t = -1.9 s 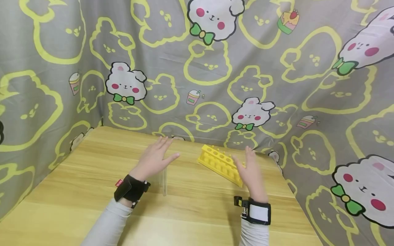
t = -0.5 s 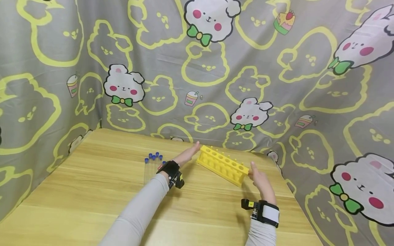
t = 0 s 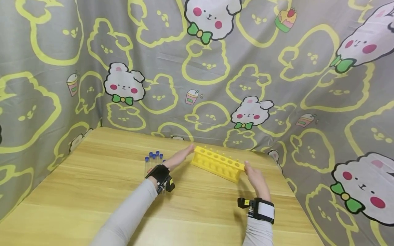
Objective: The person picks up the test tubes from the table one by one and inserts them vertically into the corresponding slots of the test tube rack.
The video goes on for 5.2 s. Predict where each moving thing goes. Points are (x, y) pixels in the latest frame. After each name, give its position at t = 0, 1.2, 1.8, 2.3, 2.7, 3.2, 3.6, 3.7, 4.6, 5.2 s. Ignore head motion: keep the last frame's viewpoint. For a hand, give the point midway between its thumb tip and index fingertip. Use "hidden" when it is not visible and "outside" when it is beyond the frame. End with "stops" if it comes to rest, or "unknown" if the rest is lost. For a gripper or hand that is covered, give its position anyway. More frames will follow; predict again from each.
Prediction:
yellow test tube rack: (218, 163) (200, 164) stops
blue-capped clear test tube: (146, 172) (146, 172) (146, 172) (146, 172) (146, 172) (144, 173) (143, 174) (143, 174) (147, 159) (176, 140)
left hand: (197, 146) (179, 153) (175, 150) (149, 154) (148, 165) (145, 169) (148, 169) (148, 168) (150, 151) (180, 135)
right hand: (250, 165) (229, 163) stops

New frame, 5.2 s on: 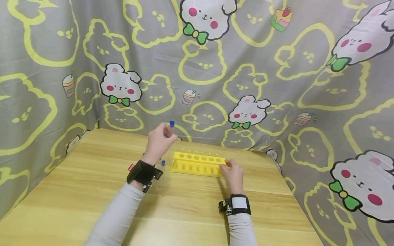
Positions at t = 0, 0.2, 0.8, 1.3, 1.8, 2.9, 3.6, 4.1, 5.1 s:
blue-capped clear test tube: (170, 140) (184, 139) (217, 144) (221, 151) (221, 157) stops
left hand: (177, 135) (191, 133) (223, 138) (227, 146) (226, 153) (225, 153) (210, 143) (165, 147) (148, 162)

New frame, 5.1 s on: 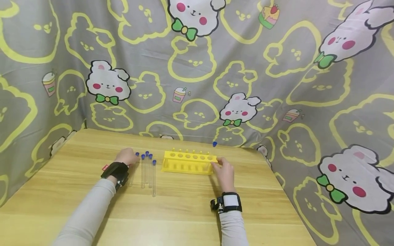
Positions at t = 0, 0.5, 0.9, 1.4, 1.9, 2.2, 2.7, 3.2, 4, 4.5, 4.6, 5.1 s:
blue-capped clear test tube: (134, 170) (134, 167) (136, 162) (156, 145) (185, 140) (199, 142) (203, 147) (204, 155) stops
left hand: (138, 162) (138, 159) (141, 152) (164, 136) (193, 131) (206, 133) (210, 139) (210, 147) (210, 149) (209, 150) (208, 150) (186, 148)

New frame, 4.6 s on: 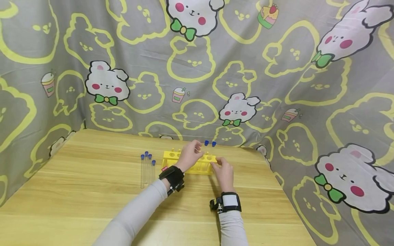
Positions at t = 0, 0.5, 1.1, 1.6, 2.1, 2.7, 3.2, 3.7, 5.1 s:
blue-capped clear test tube: (142, 172) (142, 172) (142, 172) (142, 172) (141, 172) (140, 173) (137, 167) (138, 157) (189, 143)
left hand: (207, 150) (186, 148) (148, 150) (143, 163) (142, 165) (146, 164) (143, 159) (144, 145) (194, 135)

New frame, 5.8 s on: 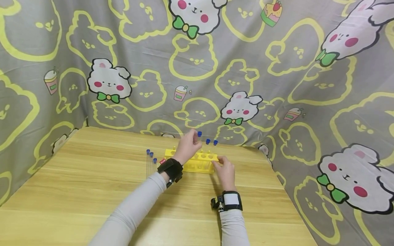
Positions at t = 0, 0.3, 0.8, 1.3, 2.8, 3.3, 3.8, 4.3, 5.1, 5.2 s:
left hand: (203, 141) (202, 145) (202, 147) (202, 147) (154, 144) (150, 157) (149, 159) (150, 159) stops

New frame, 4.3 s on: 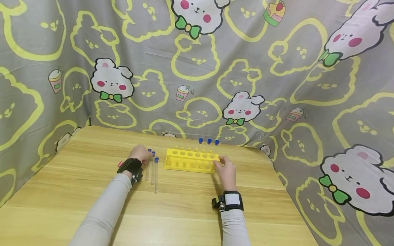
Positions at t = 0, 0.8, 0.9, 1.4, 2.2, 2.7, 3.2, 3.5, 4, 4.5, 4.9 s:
blue-capped clear test tube: (148, 165) (146, 165) (146, 164) (149, 158) (167, 140) (179, 138) (190, 142) (191, 147) (191, 152) stops
left hand: (152, 158) (153, 157) (153, 156) (156, 146) (174, 129) (186, 128) (195, 134) (197, 138) (196, 144) stops

